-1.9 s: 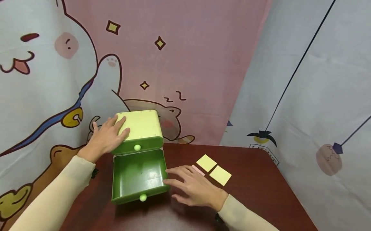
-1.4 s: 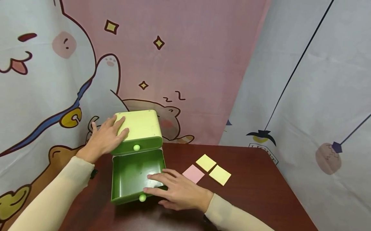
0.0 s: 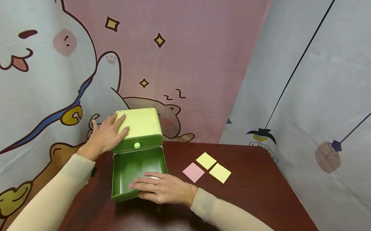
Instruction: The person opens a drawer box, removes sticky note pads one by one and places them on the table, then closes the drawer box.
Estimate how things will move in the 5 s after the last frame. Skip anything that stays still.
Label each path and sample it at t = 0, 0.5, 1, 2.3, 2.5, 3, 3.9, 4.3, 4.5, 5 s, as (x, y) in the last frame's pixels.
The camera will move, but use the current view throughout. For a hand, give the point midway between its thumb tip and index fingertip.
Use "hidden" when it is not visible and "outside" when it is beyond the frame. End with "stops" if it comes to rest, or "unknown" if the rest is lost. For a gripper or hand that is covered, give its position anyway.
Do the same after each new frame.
green plastic drawer with round knob: (138, 174) (136, 170) (134, 166) (132, 163) (132, 162) (134, 159) (138, 156) stops
right hand: (145, 194) (142, 191) (141, 181) (140, 166) (140, 165) (140, 162) (141, 165) (142, 174) stops

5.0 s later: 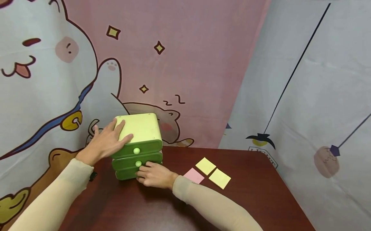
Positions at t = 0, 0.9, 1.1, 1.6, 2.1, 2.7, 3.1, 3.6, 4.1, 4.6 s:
green plastic drawer with round knob: (134, 173) (134, 176) (134, 177) (137, 181) (138, 184) (138, 187) (139, 189) (139, 192) (139, 193) (139, 195)
right hand: (143, 180) (144, 186) (144, 189) (143, 198) (143, 204) (144, 209) (145, 213) (144, 219) (143, 224) (143, 216)

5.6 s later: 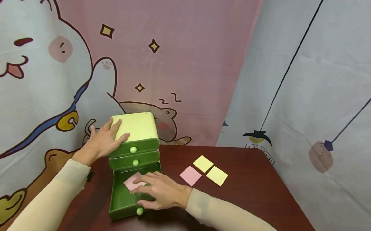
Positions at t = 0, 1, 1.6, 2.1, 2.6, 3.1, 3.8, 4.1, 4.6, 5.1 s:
pink sticky note pad: (134, 182) (134, 186) (136, 188) (139, 191) (140, 191) (143, 188) (148, 185) (153, 181) (165, 178) (179, 177)
right hand: (139, 199) (136, 191) (139, 192) (140, 194) (140, 196) (142, 193) (149, 188) (155, 185) (167, 183) (180, 181)

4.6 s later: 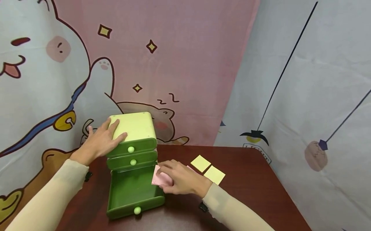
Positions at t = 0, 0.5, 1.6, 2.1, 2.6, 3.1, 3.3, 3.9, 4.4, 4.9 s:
pink sticky note pad: (162, 177) (176, 176) (201, 183) (202, 187) stops
right hand: (164, 182) (178, 181) (203, 186) (205, 190) (204, 189) (190, 187) (182, 188) (156, 199) (142, 212) (139, 214)

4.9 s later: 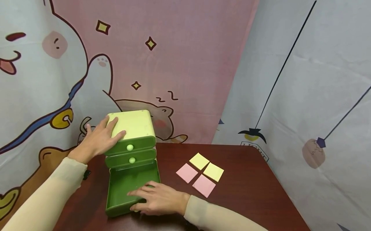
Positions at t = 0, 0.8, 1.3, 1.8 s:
green plastic drawer with round knob: (133, 188) (131, 182) (130, 177) hidden
right hand: (139, 211) (138, 196) (138, 185) unknown

